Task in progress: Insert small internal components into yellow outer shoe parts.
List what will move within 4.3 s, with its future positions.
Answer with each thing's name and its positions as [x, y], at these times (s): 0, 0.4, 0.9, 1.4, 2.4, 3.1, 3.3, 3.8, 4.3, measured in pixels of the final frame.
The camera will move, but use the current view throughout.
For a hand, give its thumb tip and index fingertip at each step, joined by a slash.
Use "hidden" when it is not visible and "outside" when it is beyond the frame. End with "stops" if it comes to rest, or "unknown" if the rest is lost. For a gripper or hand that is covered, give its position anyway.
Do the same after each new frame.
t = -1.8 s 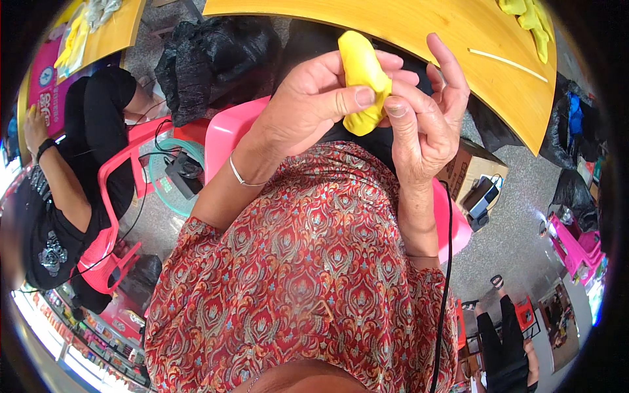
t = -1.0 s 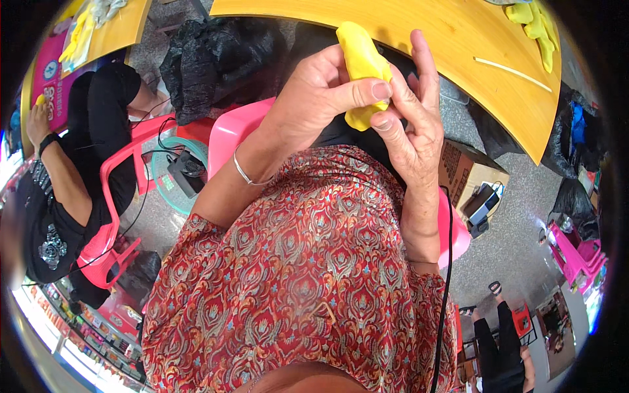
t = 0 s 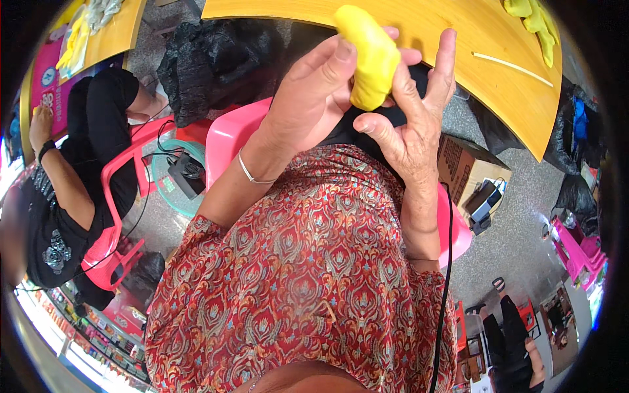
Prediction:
yellow shoe-shaped cover: [371, 57] [367, 65] [359, 72] [358, 76] [366, 78] [358, 71] [359, 84] [364, 76] [363, 66]
left hand: [344, 38]/[390, 36] [346, 39]/[390, 44] [370, 65]/[396, 55] [370, 55]/[390, 39] [349, 27]/[399, 37] [348, 54]/[366, 42] [345, 58]/[369, 52] [366, 90]/[369, 60] [338, 52]/[355, 46]
right hand: [347, 127]/[384, 52] [363, 135]/[377, 64] [342, 145]/[360, 71] [364, 135]/[369, 71] [369, 114]/[375, 68] [392, 99]/[400, 63] [378, 101]/[389, 51] [389, 88]/[391, 71] [376, 87]/[380, 65]

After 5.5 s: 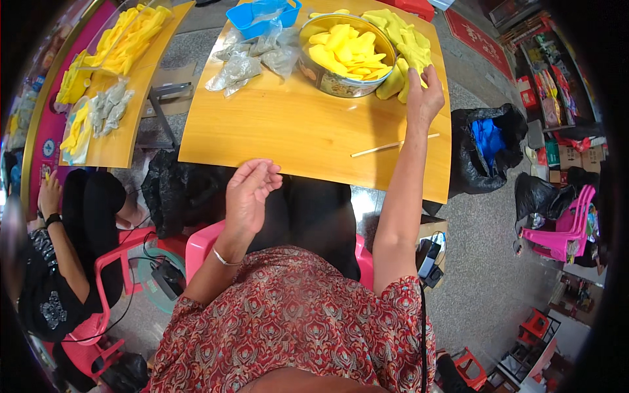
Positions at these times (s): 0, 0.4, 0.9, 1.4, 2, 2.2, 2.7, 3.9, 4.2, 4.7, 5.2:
yellow shoe-shaped cover: hidden hidden [356, 46] [242, 150] [240, 146] [228, 147] [262, 158] [291, 170] [286, 173] [283, 175] [291, 160]
small clear bag of grey filling: [280, 61] [280, 61] [280, 61] [280, 61] [285, 61] [248, 97] [289, 144] [312, 188] [307, 189] [314, 182] [299, 195]
left hand: [260, 165]/[266, 161] [276, 172]/[284, 170] [279, 170]/[286, 162] [233, 147]/[236, 133] [233, 144]/[237, 126] [222, 147]/[225, 129] [257, 153]/[262, 141] [285, 184]/[284, 176] [282, 182]/[284, 175] [278, 181]/[275, 178] [286, 175]/[282, 172]
right hand: [414, 70]/[424, 67] [370, 60]/[371, 47] [367, 65]/[369, 59] [296, 115]/[295, 113] [253, 84]/[260, 72] [269, 91]/[269, 80] [310, 135]/[305, 116] [297, 183]/[301, 177] [291, 186]/[295, 180] [298, 178]/[301, 170] [300, 190]/[305, 172]

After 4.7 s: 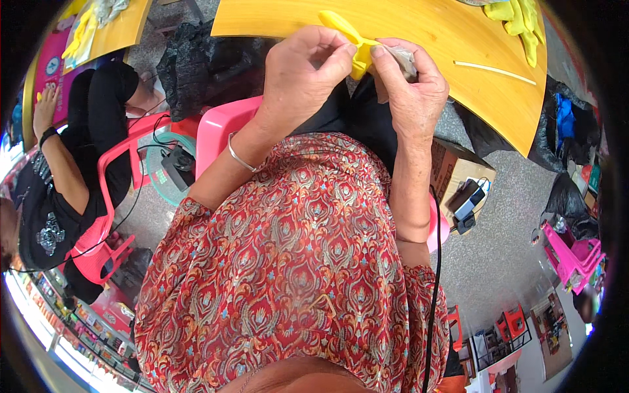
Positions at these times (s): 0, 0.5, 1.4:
yellow shoe-shaped cover: [356, 45] [373, 28] [372, 32]
small clear bag of grey filling: [401, 64] [384, 72] [405, 67]
left hand: [348, 50]/[343, 46] [361, 45]/[355, 40] [380, 67]/[375, 59]
right hand: [376, 53]/[381, 46] [383, 67]/[393, 46] [393, 61]/[403, 55]

